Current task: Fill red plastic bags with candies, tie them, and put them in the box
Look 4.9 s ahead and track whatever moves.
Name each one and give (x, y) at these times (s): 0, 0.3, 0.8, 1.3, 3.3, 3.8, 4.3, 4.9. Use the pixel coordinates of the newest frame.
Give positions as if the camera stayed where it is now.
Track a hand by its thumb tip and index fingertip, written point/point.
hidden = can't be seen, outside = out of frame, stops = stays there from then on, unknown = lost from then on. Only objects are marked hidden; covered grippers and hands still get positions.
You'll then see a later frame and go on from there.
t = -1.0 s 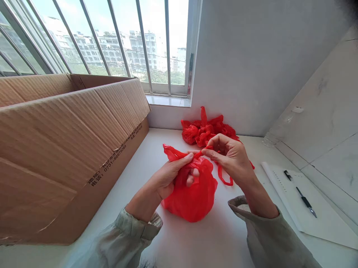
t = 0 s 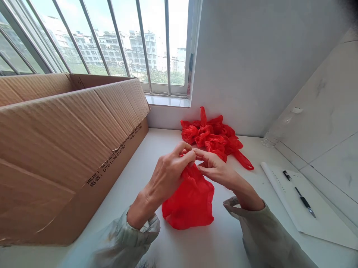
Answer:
red plastic bag of candies: (189, 198) (192, 195) (199, 171) (195, 172) hidden hidden hidden hidden
red plastic bag of candies: hidden hidden hidden (213, 148) (213, 148) (213, 148) (206, 152) (202, 177)
left hand: (179, 164)/(187, 168) (190, 171)/(194, 172) (177, 156)/(169, 170) (172, 167)/(164, 181) unknown
right hand: (193, 164)/(184, 160) (199, 157)/(196, 166) (222, 150)/(218, 154) (222, 153)/(220, 157) (101, 116)/(105, 115) (156, 99)/(158, 102) (209, 160)/(214, 147) (217, 177)/(211, 167)

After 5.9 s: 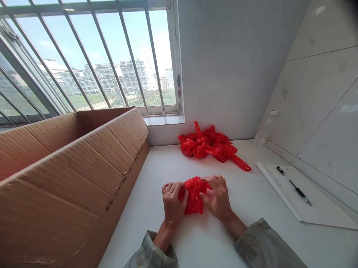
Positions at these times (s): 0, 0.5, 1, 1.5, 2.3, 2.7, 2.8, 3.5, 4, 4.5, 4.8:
red plastic bag of candies: (194, 196) (194, 191) (195, 192) (198, 193) (194, 192) (195, 192) (193, 191) (197, 194) (196, 189) (190, 188) (188, 187)
left hand: (185, 189)/(187, 189) (180, 183)/(182, 185) (186, 193)/(190, 194) (186, 193)/(191, 186) (170, 182)/(170, 182) (186, 183)/(183, 173) (185, 180)/(185, 173) (182, 180)/(182, 180) (170, 171)/(171, 179) (169, 164)/(172, 166) (170, 160)/(174, 163)
right hand: (202, 190)/(201, 181) (209, 184)/(204, 183) (199, 186)/(197, 181) (205, 187)/(204, 189) (213, 182)/(214, 178) (203, 179)/(202, 170) (203, 179)/(202, 175) (209, 178)/(212, 181) (216, 173)/(218, 171) (210, 177)/(211, 170) (207, 176)/(208, 176)

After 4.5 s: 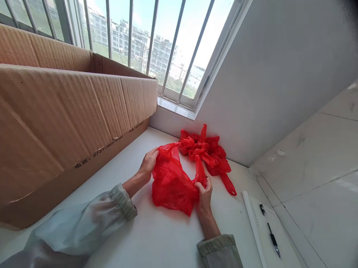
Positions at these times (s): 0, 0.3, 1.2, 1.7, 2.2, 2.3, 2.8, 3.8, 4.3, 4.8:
red plastic bag of candies: (173, 185) (172, 183) (179, 187) (183, 189) (190, 188) (192, 189) (183, 197) (180, 196) stops
left hand: (163, 151)/(164, 154) (167, 147)/(170, 152) (174, 172)/(172, 178) (165, 181)/(170, 175) (165, 205)/(165, 194) (168, 209)/(168, 197) (161, 210)/(165, 199) (165, 193)/(160, 201) (161, 190)/(154, 198) (174, 175)/(170, 184)
right hand: (196, 184)/(199, 177) (193, 181)/(193, 181) (196, 177)/(196, 178) (213, 176)/(211, 176) (220, 181)/(222, 174) (226, 180)/(229, 170) (193, 199)/(196, 196) (191, 208)/(198, 206) (197, 198)/(201, 198) (198, 199)/(197, 192)

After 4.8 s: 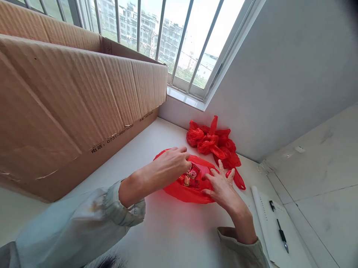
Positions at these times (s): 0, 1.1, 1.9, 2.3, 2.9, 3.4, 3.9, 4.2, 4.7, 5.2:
red and gold candy with a round white face: (187, 180) (188, 181) (200, 173) (192, 173) (194, 174) (194, 177) (200, 182) (190, 186) stops
left hand: (182, 164)/(179, 172) (181, 177)/(181, 182) (181, 174)/(182, 178) (196, 167)/(193, 166) (195, 169)/(192, 166) (190, 168)/(194, 171) (184, 155)/(189, 157) (185, 158)/(186, 164) (185, 161)/(184, 170) (200, 164)/(185, 173)
right hand: (205, 189)/(204, 182) (197, 186)/(192, 181) (205, 173)/(201, 176) (202, 174)/(201, 182) (208, 164)/(201, 164) (199, 172)/(196, 171) (205, 178)/(197, 181) (200, 177)/(189, 170) (201, 177)/(197, 176) (199, 179)/(195, 186)

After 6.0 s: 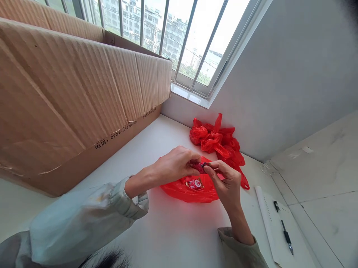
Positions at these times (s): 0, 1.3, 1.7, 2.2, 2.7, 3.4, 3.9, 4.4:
red plastic bag of candies: (189, 186) (191, 183) (190, 182) (191, 181) (189, 184) (187, 185) (200, 169) (210, 172)
red and gold candy with a round white face: (195, 184) (195, 184) (196, 186) (216, 165) stops
dark red candy packet with gold edges: (200, 167) (200, 171) (194, 173) (194, 173) (194, 173) (194, 173) hidden hidden
left hand: (199, 173)/(197, 174) (164, 164)/(177, 157) (170, 157)/(173, 163) (169, 150)/(168, 155) (177, 143)/(167, 151) (168, 150)/(171, 145) unknown
right hand: (206, 167)/(205, 171) (202, 172)/(203, 174) (199, 185)/(191, 185) (208, 172)/(216, 172) (228, 168)/(229, 167) (232, 173)/(229, 159) (289, 163)/(297, 157) (289, 164)/(309, 162)

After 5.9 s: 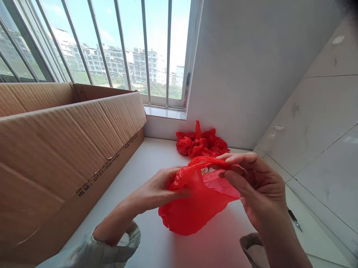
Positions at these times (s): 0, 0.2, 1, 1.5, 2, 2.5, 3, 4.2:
red plastic bag of candies: (196, 198) (195, 198) (183, 197) (192, 243) (178, 231) (179, 221) (174, 228) (187, 184)
left hand: (194, 193)/(190, 192) (203, 211)/(203, 192) (168, 153)/(163, 161) (213, 229)/(211, 204) (191, 175)/(202, 198) (193, 200)/(199, 188) (193, 207)/(192, 203) unknown
right hand: (227, 172)/(230, 166) (219, 177)/(221, 168) (240, 157)/(238, 158) (195, 219)/(177, 220) (209, 183)/(204, 184) (202, 218)/(192, 215) (186, 220)/(181, 169) (210, 162)/(210, 169)

